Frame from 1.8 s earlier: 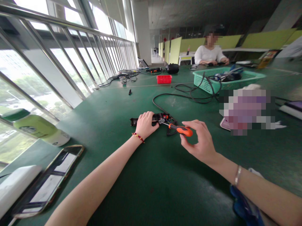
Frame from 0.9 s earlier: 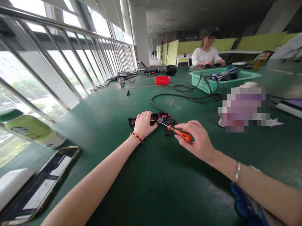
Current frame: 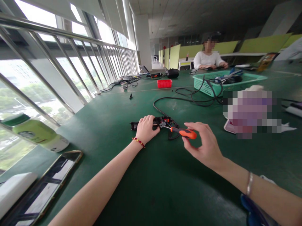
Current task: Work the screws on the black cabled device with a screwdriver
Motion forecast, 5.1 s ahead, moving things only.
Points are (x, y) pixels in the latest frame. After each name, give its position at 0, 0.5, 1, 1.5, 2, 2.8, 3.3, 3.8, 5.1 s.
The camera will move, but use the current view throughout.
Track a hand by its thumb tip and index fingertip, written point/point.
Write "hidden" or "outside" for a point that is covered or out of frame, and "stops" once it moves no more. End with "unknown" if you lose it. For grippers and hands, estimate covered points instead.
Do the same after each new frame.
right hand: (184, 137)/(183, 126) (181, 140)/(180, 131) (180, 140)/(178, 131) (182, 140)/(180, 129) (180, 139)/(179, 132) (180, 138)/(179, 129) (180, 140)/(179, 133) (178, 140)/(177, 135) (186, 137)/(181, 136)

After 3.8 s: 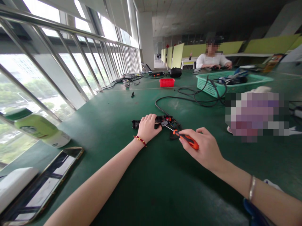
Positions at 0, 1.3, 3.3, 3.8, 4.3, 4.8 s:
orange and black screwdriver: (184, 137) (190, 135) (188, 127) (191, 122) (190, 125) (190, 127)
right hand: (181, 140)/(180, 135) (189, 138)/(184, 137) (193, 121)/(192, 120) (193, 122)/(192, 118) (193, 124)/(194, 120) (192, 127)/(193, 121)

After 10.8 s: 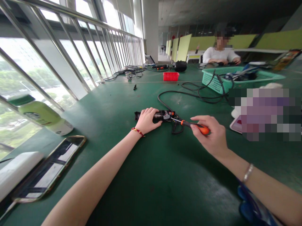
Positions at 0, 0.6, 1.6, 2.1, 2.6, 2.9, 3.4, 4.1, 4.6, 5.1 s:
orange and black screwdriver: (193, 127) (191, 123) (186, 134) (186, 134) (185, 133) (192, 122) (189, 123) (191, 123) (189, 125) (188, 127)
black cabled device: (156, 116) (156, 116) (108, 115) (100, 114) (117, 107) (156, 114) (159, 112) (159, 112) (159, 112) (154, 113)
left hand: (161, 121)/(159, 113) (161, 121)/(159, 113) (113, 118)/(105, 120) (104, 115)/(98, 113) (122, 111)/(117, 106) (157, 118)/(156, 112) (131, 109)/(134, 107) (149, 130)/(151, 131) (158, 131)/(159, 131) (153, 121)/(154, 122)
right hand: (192, 126)/(193, 119) (193, 127)/(194, 118) (182, 139)/(177, 136) (182, 138)/(177, 135) (182, 136)/(176, 131) (188, 127)/(186, 120) (186, 129)/(184, 123) (188, 127)/(186, 122) (186, 128)/(184, 125) (185, 132)/(182, 128)

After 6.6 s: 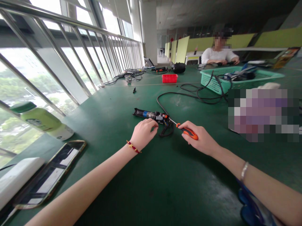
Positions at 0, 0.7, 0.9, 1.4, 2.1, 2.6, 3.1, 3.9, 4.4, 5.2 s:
orange and black screwdriver: (186, 130) (185, 130) (185, 129) (189, 126) (191, 125) (191, 125) (194, 124) (192, 126) (191, 124) (192, 121)
left hand: (156, 127)/(158, 128) (163, 120)/(164, 121) (160, 120)/(162, 118) (158, 121)/(155, 114) (160, 124)/(157, 116) (160, 124)/(158, 116) stops
right hand: (183, 135)/(179, 130) (182, 135)/(179, 130) (183, 133)/(181, 126) (187, 130)/(187, 126) (189, 127)/(189, 125) (192, 125)/(190, 122) (200, 124)/(195, 120) (196, 126)/(198, 121) (196, 128)/(200, 118) (199, 125)/(198, 117)

